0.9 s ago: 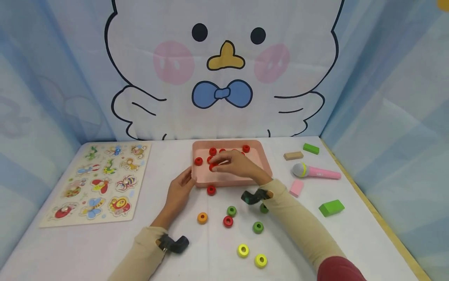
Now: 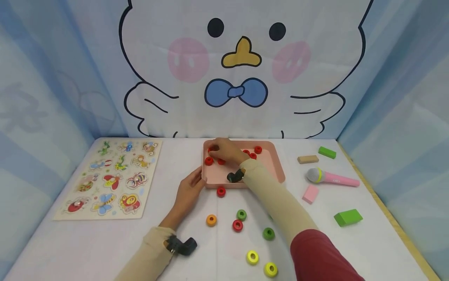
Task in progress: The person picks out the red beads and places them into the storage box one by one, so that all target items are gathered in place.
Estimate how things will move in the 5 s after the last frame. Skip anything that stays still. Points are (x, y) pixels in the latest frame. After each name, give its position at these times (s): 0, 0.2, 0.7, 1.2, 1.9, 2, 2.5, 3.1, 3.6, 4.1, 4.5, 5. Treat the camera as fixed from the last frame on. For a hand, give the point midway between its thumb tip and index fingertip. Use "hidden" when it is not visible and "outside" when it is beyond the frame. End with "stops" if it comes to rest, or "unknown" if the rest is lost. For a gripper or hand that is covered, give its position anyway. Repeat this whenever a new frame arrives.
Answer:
red bead: (237, 226) (237, 226) (237, 226) (237, 226) (237, 227) (238, 229) (235, 232) (241, 160) (235, 160) stops
green bead: (241, 215) (241, 215) (241, 215) (241, 215) (248, 223) (250, 226) (250, 228) (250, 232) stops
right hand: (209, 151) (209, 151) (212, 145) (226, 185) (239, 227) (239, 231) (236, 232) (241, 161) (235, 159) (233, 158) (236, 171) (228, 198)

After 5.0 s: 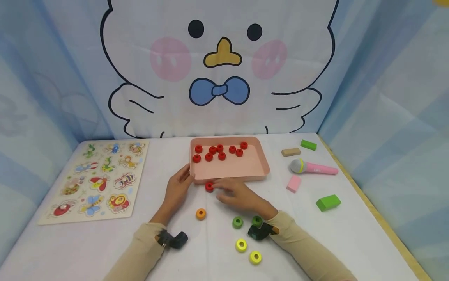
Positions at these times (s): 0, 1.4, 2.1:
red bead: (209, 187) (206, 197) (223, 181)
right hand: (216, 192) (208, 200) (223, 181)

